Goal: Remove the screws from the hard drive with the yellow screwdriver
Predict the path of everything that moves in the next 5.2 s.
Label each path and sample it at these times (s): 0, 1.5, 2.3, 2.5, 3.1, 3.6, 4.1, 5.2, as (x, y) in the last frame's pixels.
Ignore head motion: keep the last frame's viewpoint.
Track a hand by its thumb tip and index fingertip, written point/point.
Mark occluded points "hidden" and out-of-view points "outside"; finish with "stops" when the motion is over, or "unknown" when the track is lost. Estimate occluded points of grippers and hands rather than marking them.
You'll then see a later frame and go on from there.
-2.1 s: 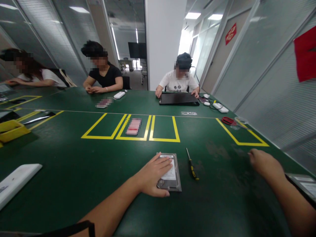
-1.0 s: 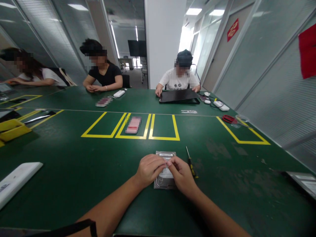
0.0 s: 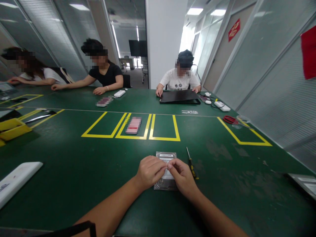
left hand: (164, 168)/(167, 167) (170, 155)/(169, 156) (175, 151)/(174, 153) (174, 151)/(174, 153) (175, 150)/(172, 152) (175, 151)/(173, 151) (176, 152)/(174, 151) (174, 151)/(174, 153)
right hand: (168, 164)/(169, 170) (189, 164)/(194, 164) (189, 166)/(195, 168) stops

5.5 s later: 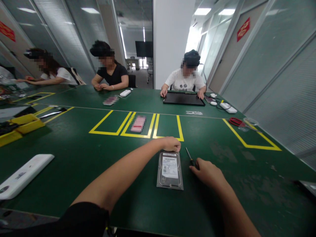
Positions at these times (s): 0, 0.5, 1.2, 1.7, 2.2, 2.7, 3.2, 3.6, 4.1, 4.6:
yellow and black screwdriver: (192, 163) (192, 163) (192, 163) (192, 163) (195, 154) (198, 144) (189, 136) (187, 139) stops
left hand: (177, 151)/(177, 152) (177, 152)/(177, 152) (179, 151)/(178, 153) (179, 151)/(178, 151) (177, 173)/(176, 162) (173, 178)/(178, 172) (175, 193)/(182, 174) (175, 196)/(183, 174) stops
right hand: (192, 166)/(197, 168) (192, 166)/(197, 168) (192, 166)/(197, 168) (192, 168)/(198, 170) (198, 158)/(201, 161) (201, 141)/(202, 139) (188, 130)/(190, 128) (185, 134)/(187, 134) (185, 134)/(186, 134) (183, 137)/(185, 131)

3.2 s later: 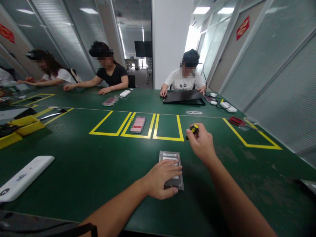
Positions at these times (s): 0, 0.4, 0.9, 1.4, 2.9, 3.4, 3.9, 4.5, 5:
right hand: (188, 131)/(190, 128) (185, 134)/(187, 134) (185, 135)/(186, 134) (184, 137)/(185, 131) (185, 135)/(188, 133) stops

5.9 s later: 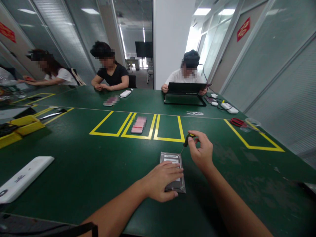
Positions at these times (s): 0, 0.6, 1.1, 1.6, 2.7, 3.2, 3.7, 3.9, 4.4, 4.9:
right hand: (191, 138)/(189, 133) (189, 138)/(189, 134) (190, 138)/(190, 133) (189, 138)/(189, 134) (186, 132)/(189, 136) (186, 134)/(188, 134) stops

